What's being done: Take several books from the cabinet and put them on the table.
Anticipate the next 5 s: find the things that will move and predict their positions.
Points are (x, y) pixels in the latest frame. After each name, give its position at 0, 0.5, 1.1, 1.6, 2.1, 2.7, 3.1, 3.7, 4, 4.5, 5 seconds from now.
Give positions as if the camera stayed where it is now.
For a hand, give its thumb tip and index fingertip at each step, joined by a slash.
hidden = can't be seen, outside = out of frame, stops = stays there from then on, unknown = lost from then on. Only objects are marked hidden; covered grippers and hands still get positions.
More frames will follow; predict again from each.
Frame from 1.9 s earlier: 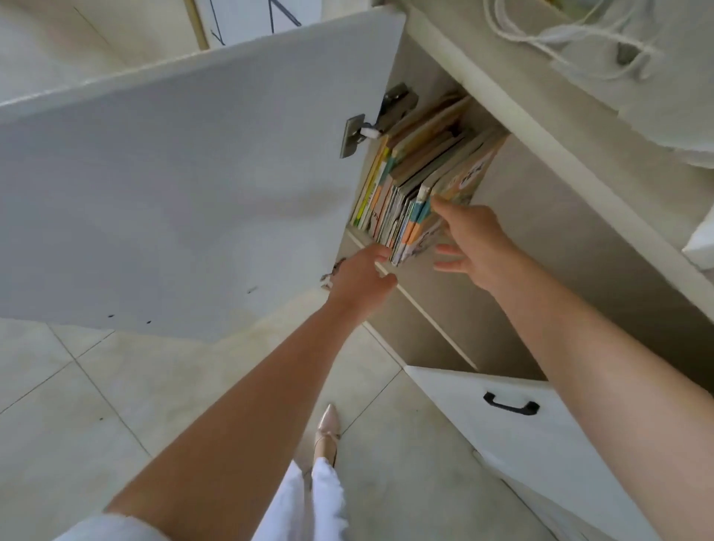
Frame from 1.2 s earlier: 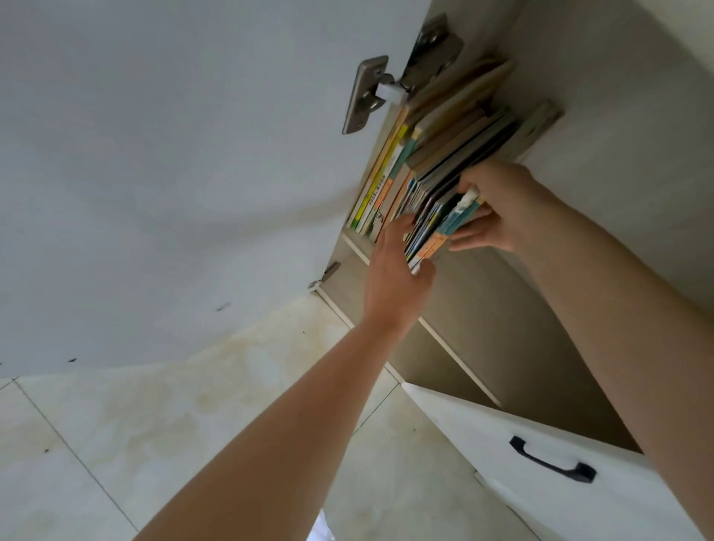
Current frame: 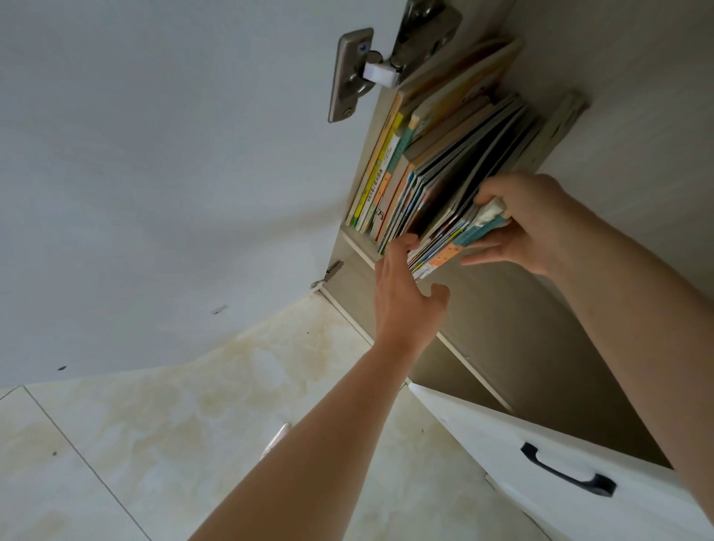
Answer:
stack of books with orange sixth-grade Chinese textbook on top: (482, 192) (514, 194) (438, 287) (432, 291) (427, 332) hidden hidden hidden hidden hidden hidden
left hand: (439, 289)/(419, 239) (460, 254)/(443, 222) (374, 322)/(367, 285) (374, 318)/(364, 281) (362, 386)/(353, 323) unknown
right hand: (472, 208)/(471, 197) (488, 218)/(500, 199) (469, 314)/(471, 292) (462, 305)/(462, 266) (482, 356)/(481, 308) outside unknown

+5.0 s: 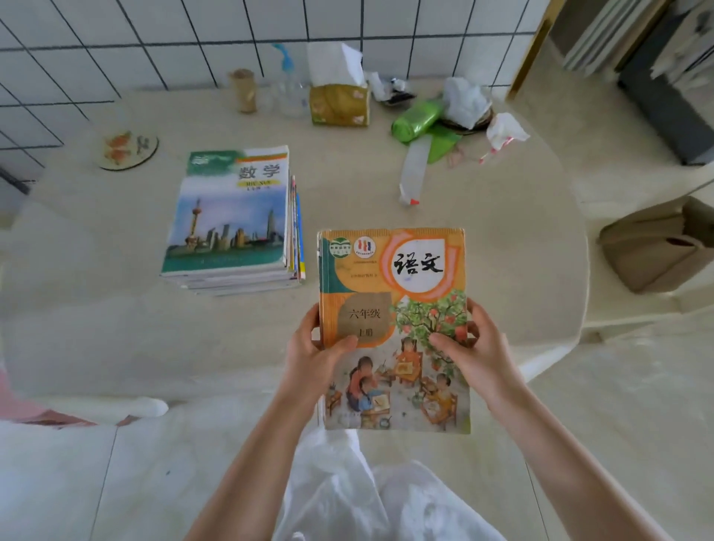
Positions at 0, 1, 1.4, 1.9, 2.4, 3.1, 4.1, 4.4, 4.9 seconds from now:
stack of books with orange sixth-grade Chinese textbook on top: (394, 329) (391, 297) (388, 298) (378, 292) (374, 247) (354, 254) (352, 243) stops
left hand: (354, 339)/(340, 305) (346, 295)/(328, 273) (340, 299)/(325, 282) (339, 299)/(325, 280) (341, 245)/(340, 243) (322, 254)/(326, 249) (350, 242)/(339, 223) (373, 264)/(378, 251) (417, 364)/(432, 359)
right hand: (430, 332)/(449, 298) (416, 295)/(426, 279) (423, 303)/(427, 281) (422, 293)/(422, 263) (414, 226)/(408, 231) (390, 231)/(388, 236) (411, 254)/(415, 241) (428, 288)/(429, 274) (456, 441)/(467, 427)

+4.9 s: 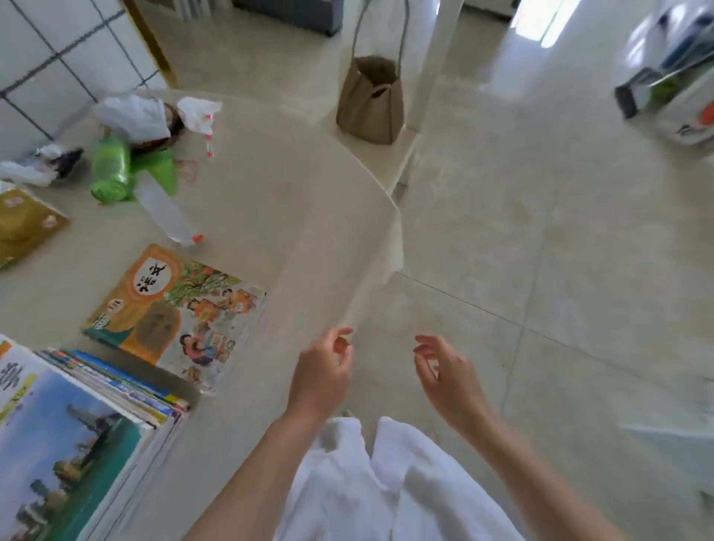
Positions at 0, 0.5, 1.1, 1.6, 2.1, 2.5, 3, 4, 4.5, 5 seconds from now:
left hand: (349, 346)/(353, 331) (537, 412)/(548, 403) outside outside outside outside outside outside outside outside
right hand: (421, 357)/(416, 341) (633, 515)/(635, 492) outside outside outside outside outside outside outside outside

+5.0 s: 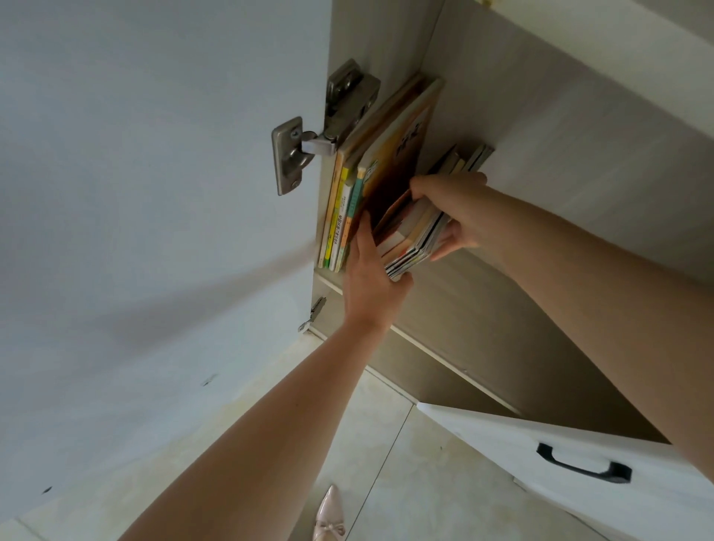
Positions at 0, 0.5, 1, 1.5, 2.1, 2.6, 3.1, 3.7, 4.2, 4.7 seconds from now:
stack of books with 'What Are You Drawing?' picture book on top: (424, 218) (438, 277) (407, 307) (391, 316) (387, 322) (380, 499) outside hidden hidden hidden
left hand: (410, 264)/(367, 210) (408, 328)/(398, 286) (370, 365)/(362, 316) (350, 370)/(345, 328) (345, 378)/(341, 338) outside/(249, 535) unknown
right hand: (405, 200)/(443, 187) (417, 261)/(445, 248) (472, 292)/(454, 295) (440, 322)/(426, 261) (429, 337)/(419, 313) (484, 531)/(448, 471) unknown

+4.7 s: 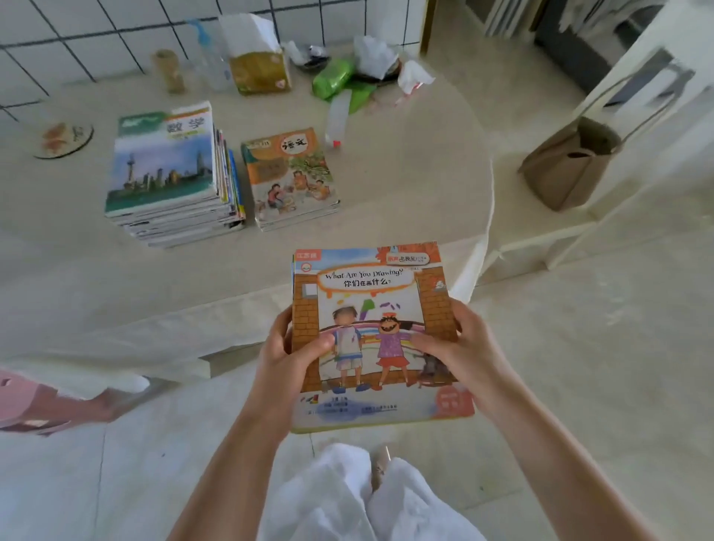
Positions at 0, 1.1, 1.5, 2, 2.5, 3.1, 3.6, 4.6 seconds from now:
stack of books with 'What Are You Drawing?' picture book on top: (377, 337) (291, 194) (293, 203) (295, 209) (293, 161) (290, 163) (291, 167) (281, 158)
left hand: (332, 337)/(316, 306) (270, 226)/(263, 202) (271, 236)/(261, 217) (274, 226)/(263, 213) (271, 179)/(254, 170) (265, 169)/(261, 173) (266, 173)/(257, 173) (294, 159)/(297, 145)
right hand: (406, 333)/(417, 305) (316, 208)/(320, 186) (323, 211)/(314, 170) (325, 217)/(320, 195) (319, 162)/(322, 147) (306, 157)/(312, 157) (303, 164)/(314, 166) (338, 174)/(346, 153)

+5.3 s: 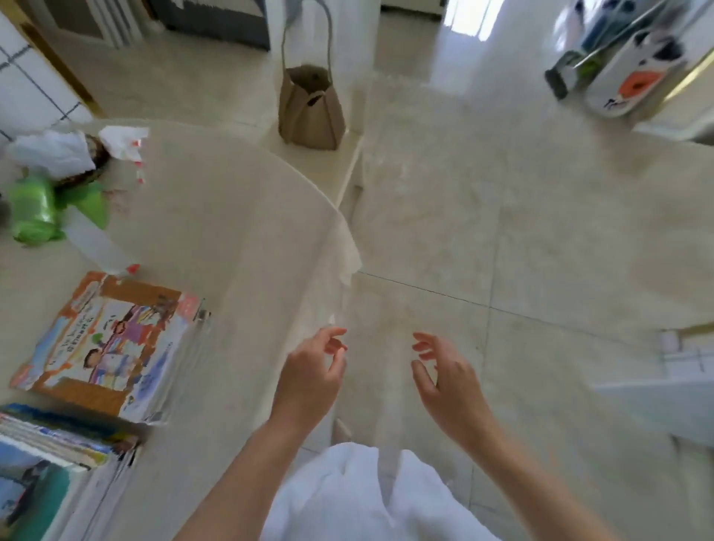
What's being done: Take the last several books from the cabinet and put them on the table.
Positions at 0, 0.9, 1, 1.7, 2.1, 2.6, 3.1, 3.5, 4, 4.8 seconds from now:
left hand: (340, 352)/(346, 333) outside outside outside outside outside outside outside outside outside
right hand: (416, 363)/(411, 338) outside outside outside outside outside outside outside outside outside

